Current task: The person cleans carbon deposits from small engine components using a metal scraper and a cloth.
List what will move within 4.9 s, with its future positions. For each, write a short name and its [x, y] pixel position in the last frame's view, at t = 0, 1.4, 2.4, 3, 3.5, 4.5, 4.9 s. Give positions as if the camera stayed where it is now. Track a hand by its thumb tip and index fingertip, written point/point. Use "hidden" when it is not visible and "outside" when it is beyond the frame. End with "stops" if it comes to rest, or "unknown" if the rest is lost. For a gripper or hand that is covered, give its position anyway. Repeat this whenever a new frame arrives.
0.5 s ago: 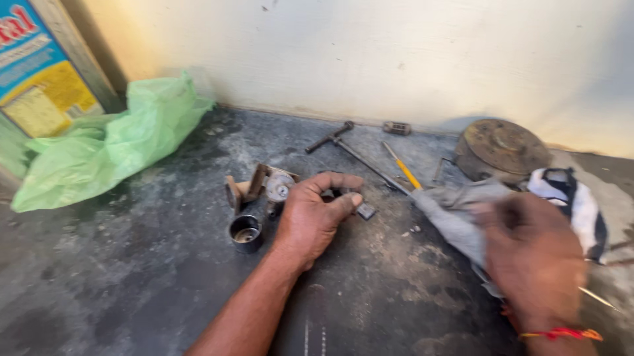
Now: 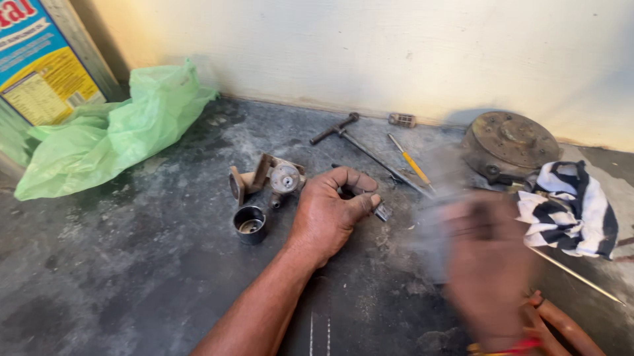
grey cloth rag: [441, 222] [446, 210] [438, 209] [426, 229] [413, 232] [417, 246] [422, 251]
small black cylindrical engine part with wire: [374, 207] [384, 212] [389, 212] [410, 225] [400, 221] [409, 216] [414, 211]
left hand: [378, 202]/[373, 192] [383, 197]/[380, 193] [387, 199]/[386, 199] [418, 221]/[414, 222] [401, 206]/[397, 207] [394, 215]/[413, 179] [427, 223]/[412, 222]
right hand: [449, 208]/[459, 206] [454, 214]/[454, 213] [446, 213]/[435, 205] [433, 211]/[416, 202] [426, 212]/[411, 203] [429, 211]/[413, 210] [444, 203]/[423, 207]

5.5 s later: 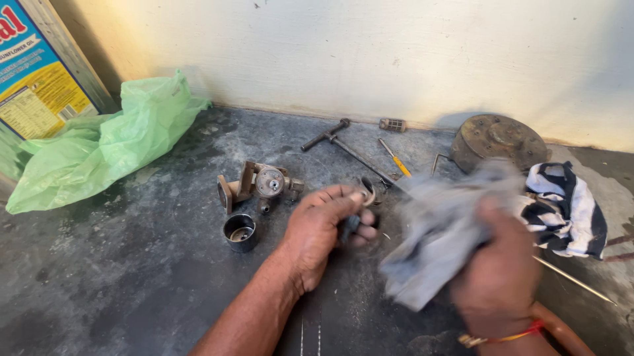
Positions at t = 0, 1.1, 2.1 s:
grey cloth rag: [446, 232] [436, 230] [429, 202]
small black cylindrical engine part with wire: [351, 222] [400, 240] [388, 226]
left hand: [356, 196]/[368, 203] [368, 191]/[389, 209] [410, 246]/[402, 159]
right hand: [479, 199]/[454, 195] [466, 192]/[434, 185] [404, 235]/[404, 213]

